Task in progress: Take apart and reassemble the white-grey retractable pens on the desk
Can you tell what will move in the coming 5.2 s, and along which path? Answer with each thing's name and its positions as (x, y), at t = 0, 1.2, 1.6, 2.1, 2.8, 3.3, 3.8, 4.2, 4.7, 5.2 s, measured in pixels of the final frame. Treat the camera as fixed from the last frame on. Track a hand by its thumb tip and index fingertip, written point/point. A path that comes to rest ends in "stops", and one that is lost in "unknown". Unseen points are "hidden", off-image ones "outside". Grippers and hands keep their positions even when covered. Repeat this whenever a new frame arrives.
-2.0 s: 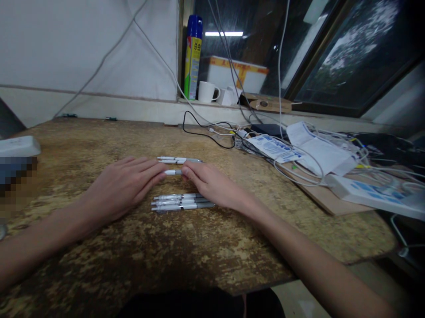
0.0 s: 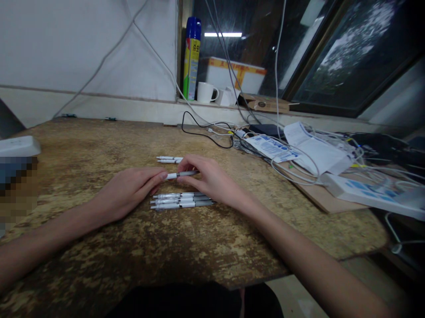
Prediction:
white-grey retractable pen: (171, 176) (159, 167) (154, 166) (154, 167) (153, 168) (154, 170) (156, 170) (153, 169) (155, 169) (151, 164)
grey pen grip: (187, 174) (197, 156) (203, 153) (205, 156) (206, 155) (200, 158) (196, 157) (203, 152) (197, 167) (200, 160)
left hand: (166, 178)/(167, 183) (164, 170)/(173, 162) (163, 169)/(167, 162) (163, 171)/(168, 164) (162, 172)/(166, 165) (163, 173)/(169, 166) (165, 174)/(171, 168) (163, 171)/(169, 165) (163, 174)/(171, 166) (161, 166)/(164, 160)
right hand: (178, 179)/(180, 177) (188, 161)/(184, 159) (196, 156)/(190, 155) (197, 159)/(189, 160) (198, 158)/(191, 158) (193, 162)/(187, 163) (189, 162)/(187, 161) (198, 155)/(193, 155) (188, 162)/(187, 174) (199, 151)/(196, 162)

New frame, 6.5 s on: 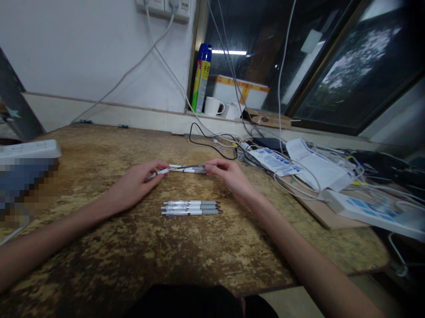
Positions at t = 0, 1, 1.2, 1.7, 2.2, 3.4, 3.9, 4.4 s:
white-grey retractable pen: (160, 173) (161, 174) (161, 175) (162, 173) (163, 171) (167, 180) (169, 181) (164, 177)
grey pen grip: (209, 168) (210, 169) (210, 169) (209, 168) (209, 169) (203, 172) (201, 177) (207, 168)
black ink refill: (187, 167) (189, 158) (189, 157) (187, 162) (186, 166) (184, 177) (183, 179) (179, 174)
left hand: (168, 174)/(171, 171) (168, 176)/(172, 173) (168, 176)/(171, 173) (170, 175)/(173, 172) (170, 173)/(173, 171) (175, 183)/(179, 179) (175, 185)/(179, 180) (173, 180)/(176, 175)
right hand: (205, 168)/(203, 168) (211, 159)/(207, 171) (210, 159)/(207, 172) (207, 163)/(205, 170) (205, 169)/(203, 171) (198, 176)/(195, 178) (195, 179)/(193, 182) (204, 171)/(199, 169)

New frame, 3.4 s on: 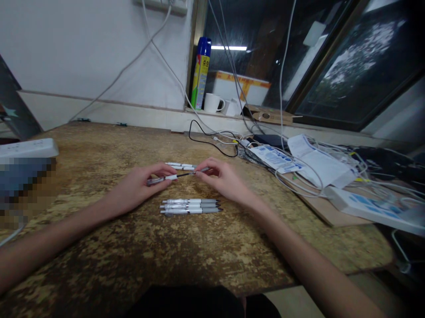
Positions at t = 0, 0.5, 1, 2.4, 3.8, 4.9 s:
white-grey retractable pen: (166, 178) (167, 179) (163, 175) (175, 180) stops
grey pen grip: (203, 170) (200, 175) (206, 166) (190, 179) (190, 180) (186, 177)
right hand: (197, 174)/(194, 175) (194, 177)/(192, 180) (204, 169)/(199, 167) (193, 174)/(189, 174) (190, 181)/(186, 175) (191, 179)/(203, 189)

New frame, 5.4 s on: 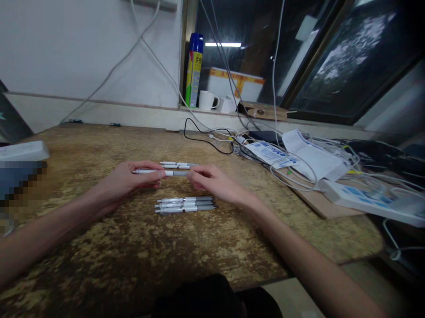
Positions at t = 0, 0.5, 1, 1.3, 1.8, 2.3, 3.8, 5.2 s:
white-grey retractable pen: (164, 173) (161, 165) (174, 171) (176, 173) (212, 154) (222, 158) stops
grey pen grip: (181, 174) (172, 176) (164, 179) (166, 179) (201, 160) (211, 170) (211, 168) (216, 169)
left hand: (169, 174)/(166, 174) (161, 163)/(163, 163) (172, 177)/(177, 182) (173, 179)/(178, 179) (169, 175)/(171, 185) (169, 181)/(167, 187) (169, 186)/(168, 191) (169, 182)/(170, 185)
right hand: (188, 176)/(200, 187) (180, 183)/(188, 193) (182, 174)/(186, 171) (183, 168)/(180, 168) (234, 133)/(226, 140) (245, 126)/(225, 139) (244, 125)/(236, 136) (231, 128)/(226, 144)

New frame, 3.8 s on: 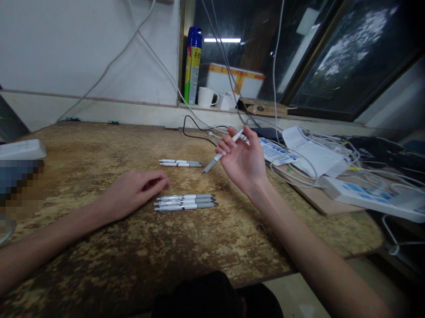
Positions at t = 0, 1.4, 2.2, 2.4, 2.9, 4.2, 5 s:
white-grey retractable pen: (221, 153) (220, 152) (180, 177) (181, 182) (184, 190) stops
grey pen grip: (210, 165) (215, 166) (196, 179) (200, 182) (200, 191) stops
left hand: (167, 184)/(167, 189) (168, 180)/(169, 183) (169, 180)/(168, 179) (167, 184)/(167, 183) (166, 192)/(167, 191) (161, 183)/(166, 185) (181, 162)/(179, 161)
right hand: (244, 121)/(235, 132) (230, 124)/(225, 141) (187, 174)/(190, 179) (192, 181)/(195, 188) (193, 193)/(195, 195) (202, 170)/(199, 166) (192, 160)/(192, 168)

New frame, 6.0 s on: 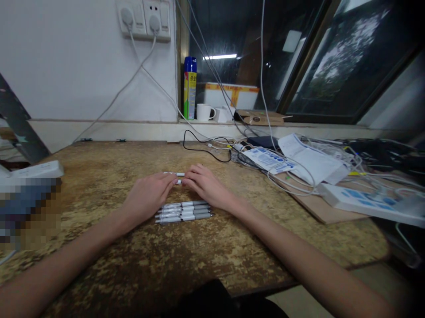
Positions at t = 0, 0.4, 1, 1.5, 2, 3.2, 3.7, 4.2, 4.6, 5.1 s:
white-grey retractable pen: (178, 182) (179, 182) (179, 184) (177, 185) (168, 177) (163, 175) stops
grey pen grip: (186, 182) (188, 182) (189, 182) (193, 179) (202, 167) (210, 174) (210, 174) (206, 174) (209, 172) (211, 170)
black ink refill: hidden hidden hidden (184, 182) (181, 174) (191, 171) (191, 171) (185, 165) (184, 168) (184, 173)
left hand: (176, 182)/(177, 184) (177, 183)/(179, 183) (177, 184)/(179, 184) (176, 184)/(175, 194) (175, 179)/(179, 177) (171, 173)/(173, 171) (174, 178)/(177, 176) stops
right hand: (183, 184)/(184, 185) (182, 187)/(184, 185) (183, 186)/(183, 185) (187, 184)/(186, 182) (197, 169)/(194, 168) (205, 158)/(208, 175) (204, 159)/(209, 174) (201, 165)/(202, 174) (198, 172)/(198, 175) (201, 172)/(199, 171)

